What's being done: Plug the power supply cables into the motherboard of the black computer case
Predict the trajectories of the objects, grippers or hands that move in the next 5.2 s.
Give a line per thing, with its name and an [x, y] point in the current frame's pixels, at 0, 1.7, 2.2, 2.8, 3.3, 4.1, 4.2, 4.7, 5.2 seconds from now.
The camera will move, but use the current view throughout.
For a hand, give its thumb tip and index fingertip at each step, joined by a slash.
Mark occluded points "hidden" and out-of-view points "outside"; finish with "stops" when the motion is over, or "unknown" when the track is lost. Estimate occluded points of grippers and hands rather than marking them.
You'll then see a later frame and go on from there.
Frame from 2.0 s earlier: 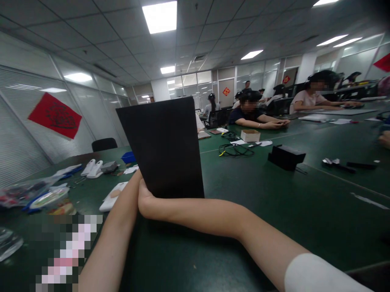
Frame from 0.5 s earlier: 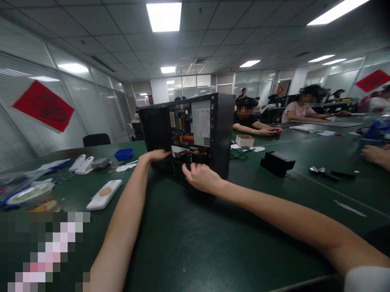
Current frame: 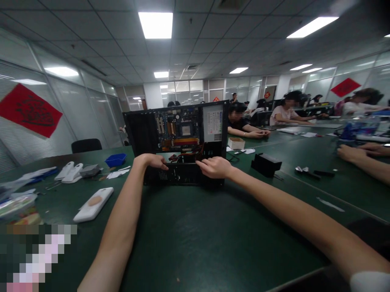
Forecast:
multicolored power supply cable bundle: [185, 157] hidden [186, 157] [183, 159] [184, 152] [190, 151] stops
right hand: [202, 168]/[197, 162] [206, 159]/[211, 163] [206, 160]/[211, 163] [206, 160]/[211, 164] [205, 159]/[211, 164] [196, 155]/[198, 155] [196, 155]/[198, 154] [194, 161]/[193, 160] [185, 158]/[191, 159]

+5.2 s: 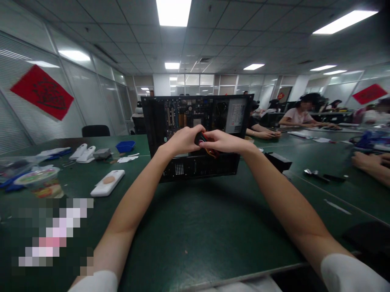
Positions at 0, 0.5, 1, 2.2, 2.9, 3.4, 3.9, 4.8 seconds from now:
multicolored power supply cable bundle: [204, 142] [211, 139] [212, 141] [210, 141] [210, 142] [205, 145] [207, 141] [202, 144]
left hand: [200, 146]/[204, 135] [209, 146]/[217, 126] [207, 145]/[215, 129] [207, 143]/[214, 127] [207, 147]/[210, 132] [201, 144]/[205, 132] [199, 136]/[200, 133] [194, 140]/[194, 139]
right hand: [198, 145]/[203, 148] [205, 142]/[208, 142] [207, 141]/[213, 144] [205, 141]/[207, 143] [205, 145]/[206, 146] [198, 142]/[201, 144] [199, 134]/[202, 137] [207, 141]/[205, 139]

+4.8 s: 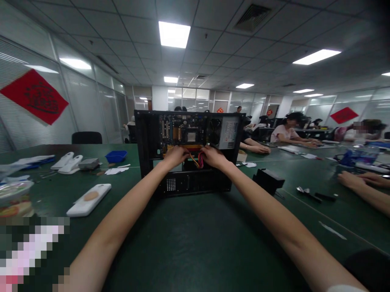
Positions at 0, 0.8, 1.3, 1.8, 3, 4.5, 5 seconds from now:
multicolored power supply cable bundle: [197, 158] [192, 161] [192, 162] [190, 159] [189, 160] [192, 160] [192, 164]
left hand: [188, 154]/[188, 152] [186, 158]/[186, 158] [186, 158]/[185, 158] [186, 158]/[186, 158] [184, 157]/[185, 159] [187, 156]/[186, 158] [185, 160]/[180, 166]
right hand: [201, 155]/[200, 153] [198, 162]/[197, 160] [198, 162]/[197, 161] [191, 159]/[190, 156] [193, 159]/[191, 157] [196, 158]/[194, 157] [208, 168]/[212, 168]

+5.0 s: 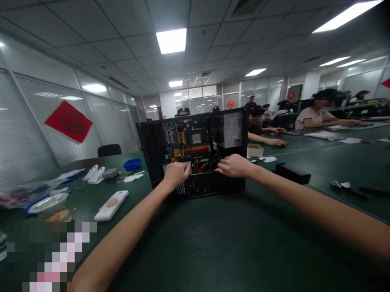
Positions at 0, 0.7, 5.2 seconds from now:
left hand: [190, 161]/[188, 167] [170, 160]/[173, 167] unknown
right hand: [215, 167]/[220, 166] [204, 179]/[212, 180] unknown

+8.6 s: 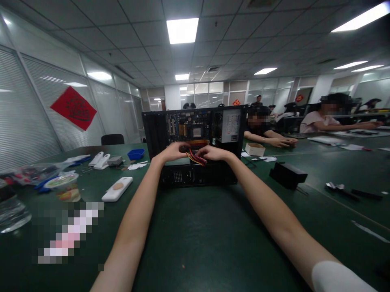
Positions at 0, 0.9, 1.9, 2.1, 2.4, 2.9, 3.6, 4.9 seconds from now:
left hand: [191, 154]/[191, 146] [187, 145]/[190, 142] [194, 151]/[193, 152] [193, 152]/[192, 152] [192, 152]/[191, 151] [193, 150]/[193, 150] [193, 151]/[192, 151] [192, 151]/[193, 154]
right hand: [203, 158]/[197, 160] [194, 145]/[189, 140] [204, 154]/[203, 153] [204, 154]/[203, 153] [204, 154]/[204, 153] [200, 150]/[197, 149] stops

